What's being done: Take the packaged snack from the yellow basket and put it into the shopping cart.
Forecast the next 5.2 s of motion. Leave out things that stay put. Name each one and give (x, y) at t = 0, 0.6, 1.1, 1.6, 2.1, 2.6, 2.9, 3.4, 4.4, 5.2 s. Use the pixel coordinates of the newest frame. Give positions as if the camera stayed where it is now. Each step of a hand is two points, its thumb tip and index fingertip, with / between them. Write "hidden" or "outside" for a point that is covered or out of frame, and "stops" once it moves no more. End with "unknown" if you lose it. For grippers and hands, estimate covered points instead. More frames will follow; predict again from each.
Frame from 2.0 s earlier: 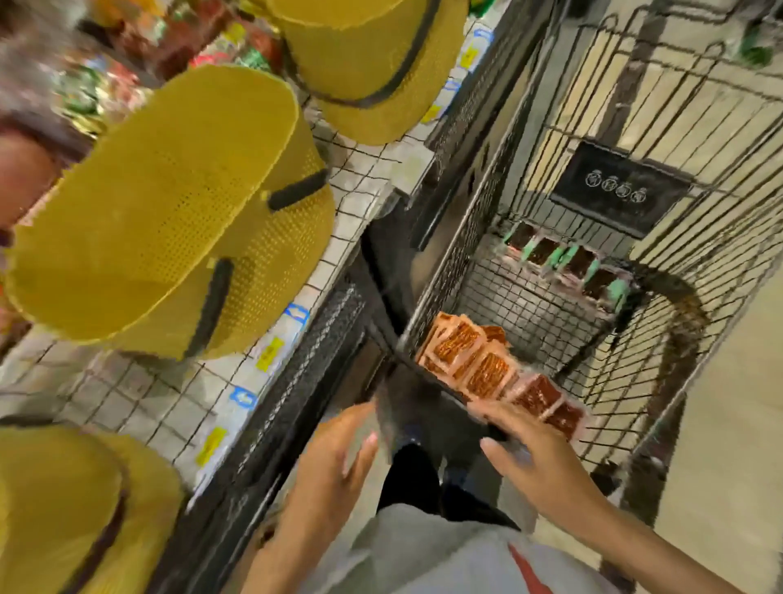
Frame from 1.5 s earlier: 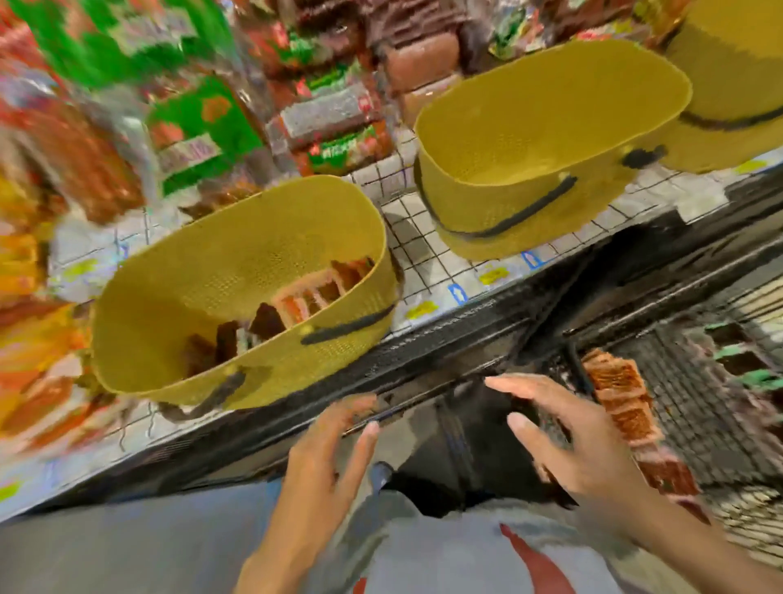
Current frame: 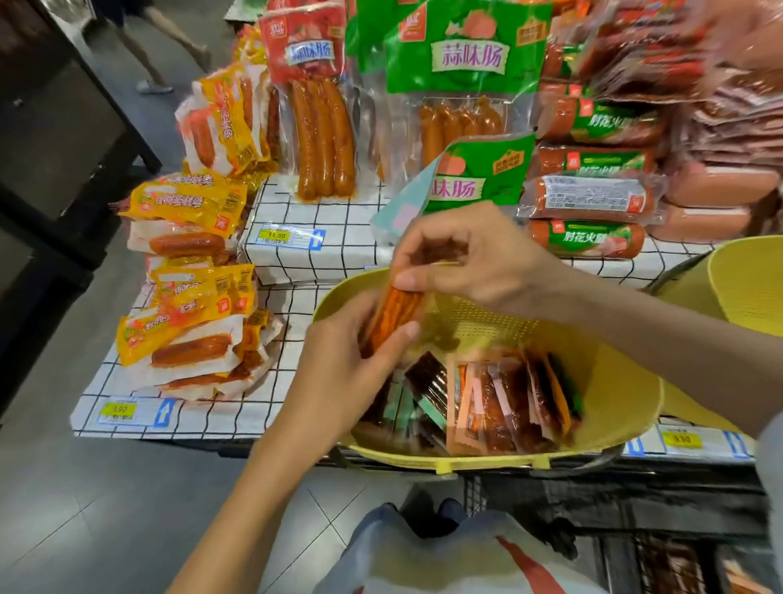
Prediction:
bunch of peach-edged orange snack stick packets: (391, 316) (364, 317) (411, 361) (375, 349) (446, 332) (415, 341) (404, 341) (391, 322) (386, 333) (400, 340)
green-edged dark snack stick packet: hidden hidden hidden hidden hidden hidden hidden hidden (516, 345) (467, 370)
small bright orange snack packet: (557, 392) (557, 392) (557, 392) (557, 392) (557, 392) (557, 392) (557, 392) (557, 392) (557, 392) (549, 407)
left hand: (426, 324)/(415, 293) (378, 305)/(390, 288) (447, 369)/(434, 338) (404, 338)/(393, 306) (491, 335)/(472, 296) (452, 340)/(433, 303) (436, 338)/(422, 306) (420, 310)/(414, 293) (375, 302)/(374, 286) (391, 307)/(390, 284)
right hand: (390, 278)/(392, 278) (442, 315)/(446, 328) (415, 283)/(415, 286) (449, 362)/(452, 362) (436, 263)/(434, 258) (505, 347)/(482, 344) (499, 346)/(495, 352) (448, 298)/(452, 293) (481, 294)/(491, 303) (533, 361)/(521, 349)

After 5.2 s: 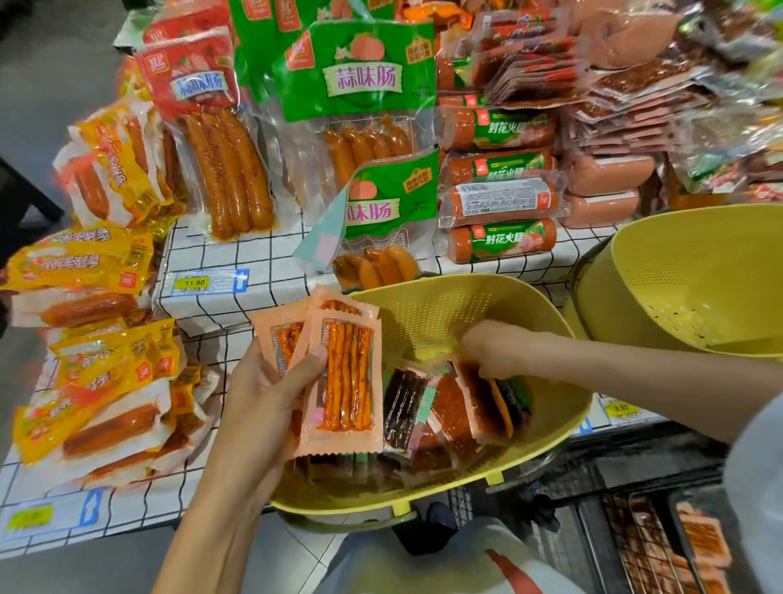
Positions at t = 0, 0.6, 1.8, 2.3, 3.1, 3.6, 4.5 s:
bunch of peach-edged orange snack stick packets: (340, 377) (341, 379) (346, 351) (330, 358) (330, 368) (340, 389) (362, 368)
small bright orange snack packet: (500, 407) (416, 295) hidden hidden hidden hidden hidden
left hand: (321, 350)/(318, 324) (319, 352)/(321, 334) (360, 362)/(336, 317) (336, 373)/(323, 326) (336, 378)/(322, 331) (350, 397)/(345, 356) (343, 368)/(346, 322)
right hand: (479, 366)/(466, 355) (447, 292)/(437, 260) (453, 345)/(466, 359) (446, 354)/(450, 350) (455, 372)/(468, 371) (390, 356)/(402, 366) (405, 362)/(403, 378)

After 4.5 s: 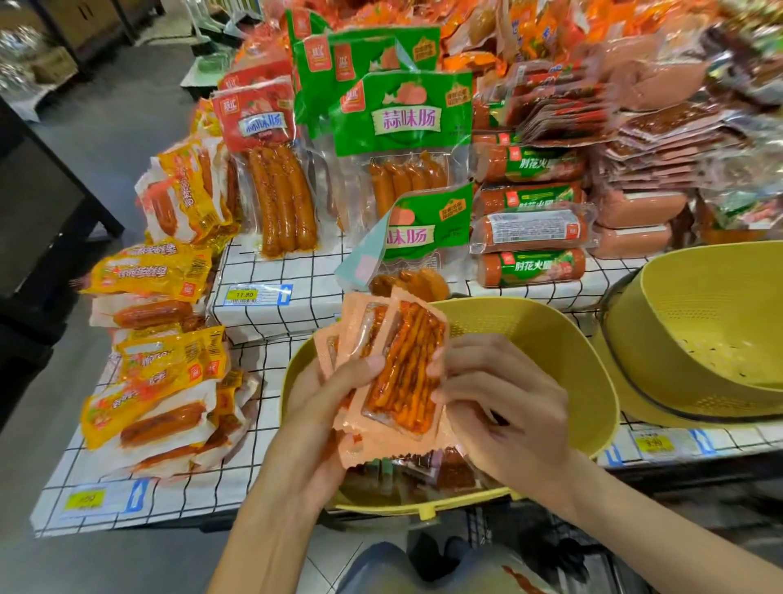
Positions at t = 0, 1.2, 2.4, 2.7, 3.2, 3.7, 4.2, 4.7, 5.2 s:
bunch of peach-edged orange snack stick packets: (398, 374) (418, 379) outside outside outside outside outside stops
left hand: (382, 372)/(384, 333) (438, 383)/(385, 330) outside outside (739, 593)/(733, 554) outside/(727, 531) (769, 584)/(764, 557) (655, 585)/(638, 541) (408, 529)/(429, 484)
right hand: (438, 370)/(435, 386) (484, 384)/(433, 339) outside outside outside outside outside outside/(777, 593) (543, 423)/(521, 402)

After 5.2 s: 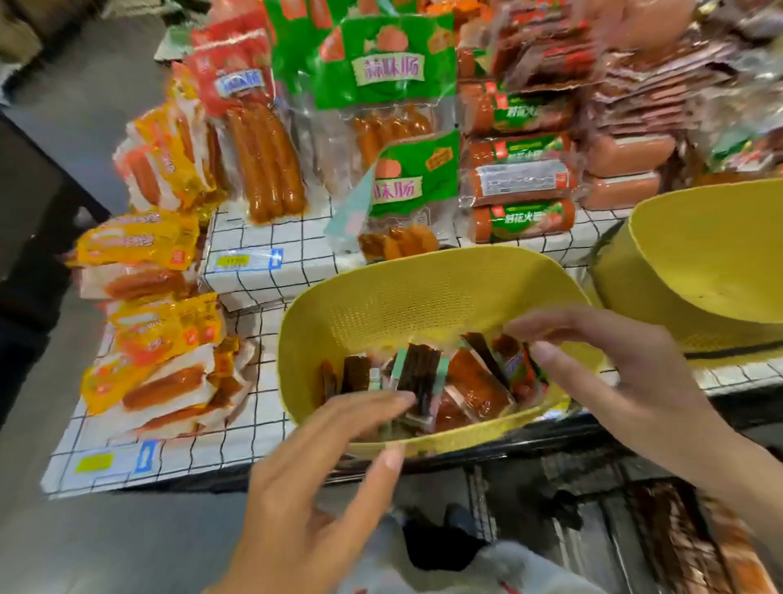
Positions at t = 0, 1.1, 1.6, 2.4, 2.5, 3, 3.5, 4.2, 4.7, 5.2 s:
bunch of green-edged dark snack stick packets: hidden (239, 329) (231, 313) (263, 319) (239, 325) (251, 331) (233, 327) (271, 327) (301, 320) (236, 340)
left hand: (399, 445)/(418, 404) (261, 322)/(248, 304) (236, 317)/(242, 288) (281, 319)/(265, 287) (256, 323)/(241, 295) (260, 330)/(250, 301) (249, 323)/(238, 293) (292, 324)/(283, 300) (324, 328)/(301, 298) (255, 347)/(238, 318)
right hand: (527, 348)/(506, 333) (337, 345)/(366, 356) (356, 377)/(374, 352) (310, 276)/(353, 295) (333, 354)/(379, 360) (345, 394)/(377, 358) (354, 311)/(350, 291) (385, 383)/(392, 364) (309, 287)/(341, 304) (361, 370)/(377, 353)

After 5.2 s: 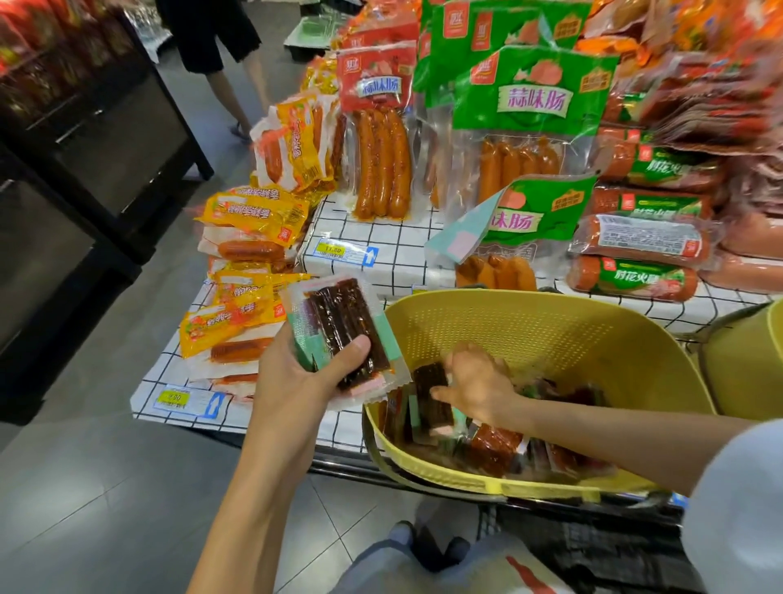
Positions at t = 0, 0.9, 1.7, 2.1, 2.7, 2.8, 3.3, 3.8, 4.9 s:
bunch of green-edged dark snack stick packets: (346, 334) (320, 356) (345, 363) (358, 363) (516, 343) (532, 345) (581, 331) (583, 341) outside
left hand: (366, 347)/(348, 313) (348, 347)/(352, 324) (366, 350)/(363, 326) (371, 351)/(369, 326) (486, 323)/(483, 303) (524, 344)/(513, 317) (573, 337)/(586, 302) (554, 391)/(564, 320) outside
right hand: (427, 386)/(447, 374) (421, 408)/(451, 396) (428, 387)/(431, 385) (411, 398)/(423, 390) (514, 306)/(509, 298) (497, 294)/(511, 285) (563, 321)/(499, 309) (578, 342)/(514, 323) unknown

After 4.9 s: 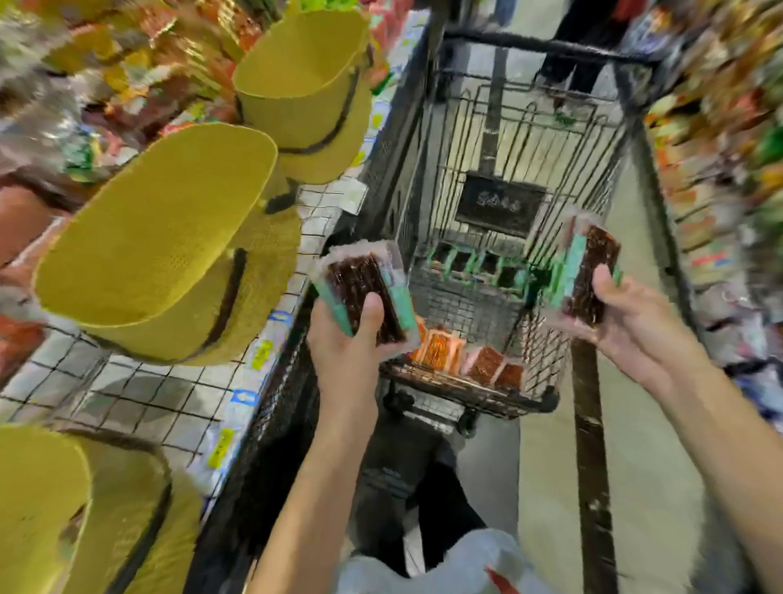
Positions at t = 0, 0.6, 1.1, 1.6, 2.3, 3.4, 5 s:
bunch of green-edged dark snack stick packets: (365, 298) (461, 211) (486, 252) (488, 253) (500, 206) hidden hidden
left hand: (370, 295)/(359, 282) (458, 220)/(449, 217) (463, 247)/(448, 240) (467, 248)/(458, 242) (424, 270)/(419, 269) outside outside
right hand: (591, 269)/(562, 264) (558, 230)/(552, 232) (522, 266)/(526, 273) (519, 276)/(528, 275) (494, 270)/(483, 256) outside outside/(4, 555)

